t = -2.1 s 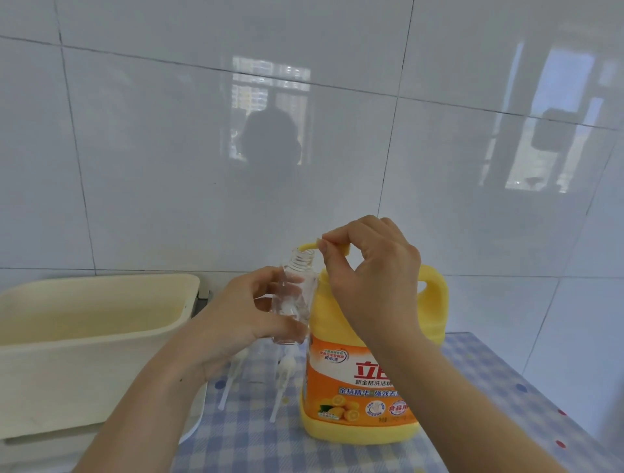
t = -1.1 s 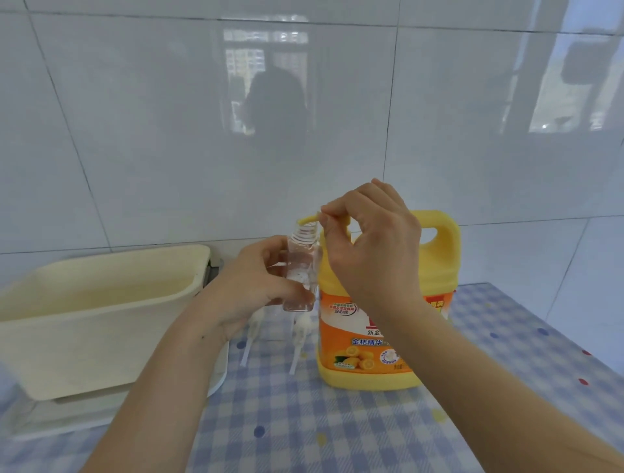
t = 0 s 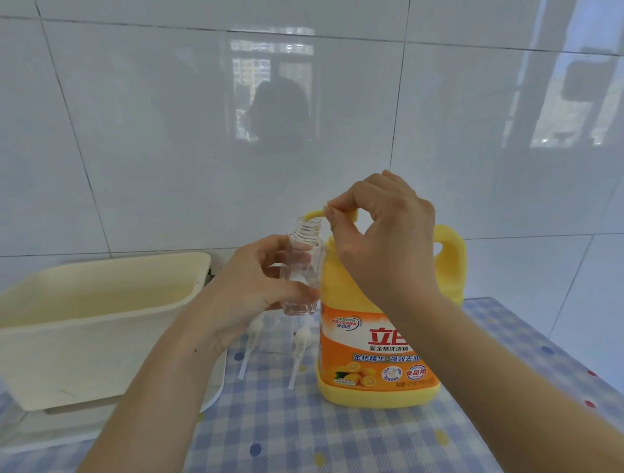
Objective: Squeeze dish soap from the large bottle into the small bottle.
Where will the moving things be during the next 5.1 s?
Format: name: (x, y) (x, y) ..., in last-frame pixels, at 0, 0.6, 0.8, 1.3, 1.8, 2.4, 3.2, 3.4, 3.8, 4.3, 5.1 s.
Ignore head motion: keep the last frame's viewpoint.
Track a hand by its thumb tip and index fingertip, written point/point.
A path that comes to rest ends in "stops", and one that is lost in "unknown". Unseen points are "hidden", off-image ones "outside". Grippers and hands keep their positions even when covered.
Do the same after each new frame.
small clear plastic bottle: (303, 268) (301, 281) (303, 280) (302, 267) (301, 266) (301, 278) (300, 271) (300, 266) (301, 265) (301, 278) (302, 278)
yellow pump head of the dish soap jug: (336, 214) (335, 231) (335, 230) (336, 210) (336, 210) (334, 231) (334, 216) (335, 210) (335, 211) (334, 232) (334, 230)
left hand: (319, 298)/(316, 250) (307, 327)/(315, 266) (307, 328)/(317, 271) (315, 314)/(318, 259) (316, 304)/(314, 254) (313, 321)/(314, 270) (314, 307)/(314, 256) (315, 300)/(313, 250) (317, 294)/(311, 247) (314, 312)/(310, 262) (317, 310)/(317, 260)
right hand: (337, 205)/(338, 216) (335, 223)/(333, 231) (335, 224)/(333, 231) (335, 197)/(333, 210) (336, 202)/(332, 213) (335, 227)/(333, 235) (336, 206)/(334, 221) (336, 199)/(335, 213) (337, 201)/(337, 215) (336, 224)/(335, 235) (337, 220)/(335, 232)

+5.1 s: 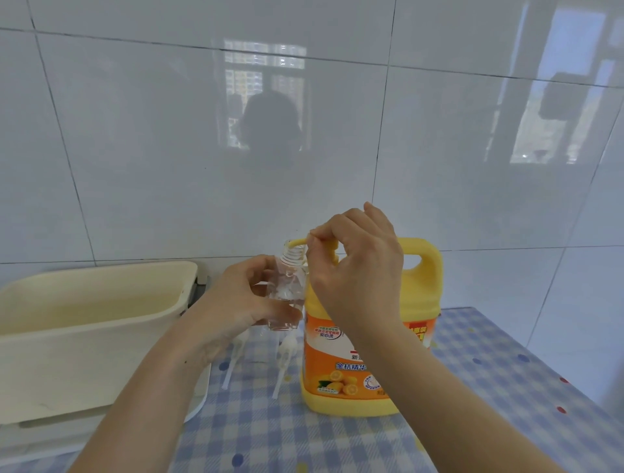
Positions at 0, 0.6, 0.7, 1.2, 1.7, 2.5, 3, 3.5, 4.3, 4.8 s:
small clear plastic bottle: (288, 288) (288, 277) (287, 276) (285, 288) (287, 288) (284, 274) (286, 277) (284, 286) (285, 278) (281, 274)
yellow pump head of the dish soap jug: (319, 242) (321, 223) (321, 223) (319, 243) (320, 243) (320, 224) (321, 228) (319, 243) (321, 224) (320, 224)
left hand: (301, 319)/(303, 270) (303, 304)/(301, 260) (303, 304)/(299, 259) (299, 315)/(296, 268) (300, 317)/(297, 267) (304, 297)/(292, 256) (304, 298)/(292, 256) (302, 309)/(295, 266) (300, 305)/(293, 261) (299, 296)/(288, 251)
right hand: (321, 232)/(319, 244) (326, 211)/(321, 224) (325, 213)/(322, 225) (322, 235)/(321, 246) (320, 239)/(319, 247) (321, 215)/(319, 226) (319, 224)/(317, 233) (318, 237)/(317, 247) (323, 213)/(321, 226) (321, 217)/(319, 229)

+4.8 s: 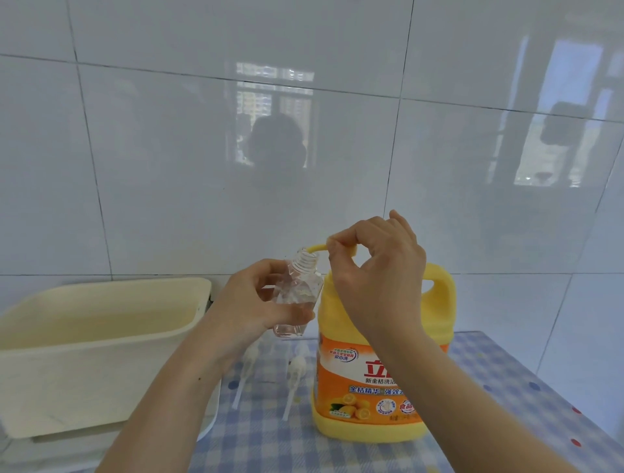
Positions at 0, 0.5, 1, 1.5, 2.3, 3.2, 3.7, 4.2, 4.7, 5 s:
small clear plastic bottle: (296, 295) (299, 303) (298, 307) (301, 303) (299, 294) (297, 307) (301, 298) (301, 295) (297, 302) (299, 307)
yellow pump head of the dish soap jug: (336, 248) (336, 261) (334, 268) (335, 259) (336, 248) (335, 267) (336, 247) (338, 247) (335, 264) (335, 267)
left hand: (314, 318)/(303, 273) (316, 324)/(308, 280) (309, 331)/(305, 285) (319, 323)/(309, 281) (318, 307)/(303, 266) (313, 327)/(304, 282) (321, 317)/(309, 275) (325, 303)/(306, 265) (317, 325)/(303, 278) (314, 328)/(306, 284)
right hand: (338, 241)/(336, 253) (337, 256)/(335, 264) (336, 262)/(334, 270) (337, 253)/(335, 263) (338, 239)/(340, 253) (336, 261)/(335, 271) (344, 238)/(342, 254) (342, 237)/(341, 253) (336, 256)/(337, 268) (336, 260)/(335, 270)

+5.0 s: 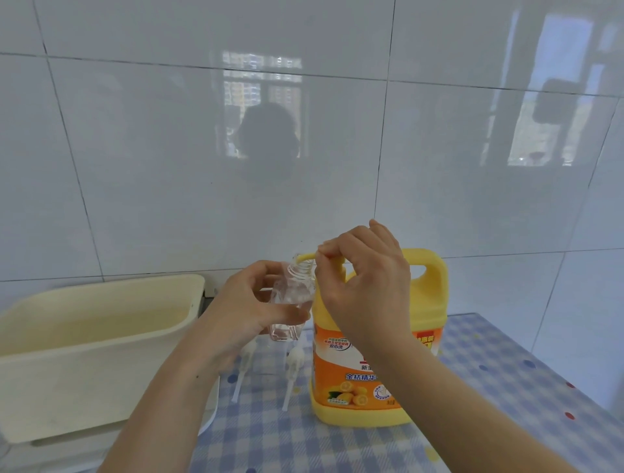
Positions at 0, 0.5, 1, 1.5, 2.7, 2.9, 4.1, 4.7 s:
small clear plastic bottle: (293, 298) (299, 302) (298, 290) (299, 287) (297, 303) (295, 296) (299, 295) (295, 303)
yellow pump head of the dish soap jug: (327, 257) (327, 256) (327, 237) (327, 237) (324, 255) (328, 244) (327, 248) (325, 257)
left hand: (309, 319)/(299, 275) (314, 340)/(308, 282) (320, 310)/(302, 268) (321, 301)/(300, 262) (322, 316)/(298, 276) (319, 307)/(294, 270) (323, 300)/(296, 266) (318, 310)/(294, 274)
right hand: (327, 249)/(327, 260) (327, 248)/(327, 259) (328, 228)/(329, 242) (328, 229)/(329, 243) (328, 246)/(329, 260) (330, 236)/(330, 252) (328, 239)/(331, 253) (327, 247)/(326, 260)

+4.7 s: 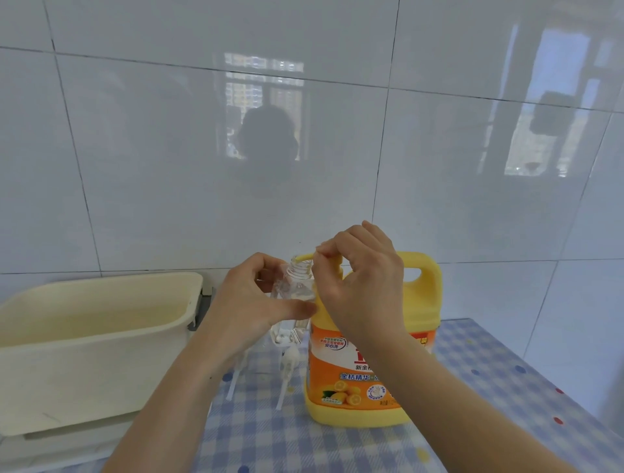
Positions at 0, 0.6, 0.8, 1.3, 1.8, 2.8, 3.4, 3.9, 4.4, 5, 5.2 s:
small clear plastic bottle: (293, 302) (296, 293) (295, 290) (295, 289) (294, 299) (295, 298) (294, 284) (291, 287) (293, 300) (294, 298) (294, 288)
yellow pump head of the dish soap jug: (324, 257) (327, 238) (326, 238) (325, 239) (323, 254) (324, 254) (326, 237) (325, 244) (324, 256) (324, 252) (327, 237)
left hand: (315, 310)/(293, 274) (319, 300)/(295, 263) (318, 293)/(293, 256) (318, 292)/(292, 256) (318, 303)/(294, 267) (321, 299)/(298, 263) (314, 292)/(290, 259) (312, 295)/(288, 260) (310, 308)/(291, 270) (314, 304)/(293, 269) (314, 291)/(293, 259)
right hand: (326, 248)/(324, 261) (331, 228)/(330, 240) (328, 227)/(328, 240) (326, 231)/(326, 243) (325, 246)/(325, 257) (324, 246)/(324, 257) (323, 225)/(325, 238) (323, 235)/(329, 249) (323, 250)/(327, 263) (325, 245)/(330, 259) (326, 224)/(327, 237)

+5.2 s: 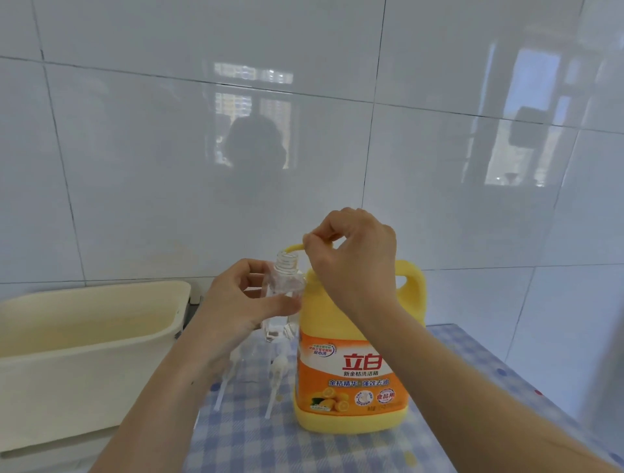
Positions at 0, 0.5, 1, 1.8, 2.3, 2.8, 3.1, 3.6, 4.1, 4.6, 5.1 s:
yellow pump head of the dish soap jug: (315, 246) (315, 247) (313, 264) (312, 263) (314, 247) (315, 247) (315, 248) (312, 265) (312, 264) (314, 246) (313, 246)
right hand: (314, 234)/(315, 246) (312, 239)/(313, 250) (313, 258)/(314, 268) (312, 256)/(314, 267) (314, 236)/(314, 249) (314, 239)/(318, 253) (316, 242)/(318, 255) (311, 260)/(314, 270) (312, 258)/(315, 269) (313, 233)/(316, 246) (310, 234)/(315, 246)

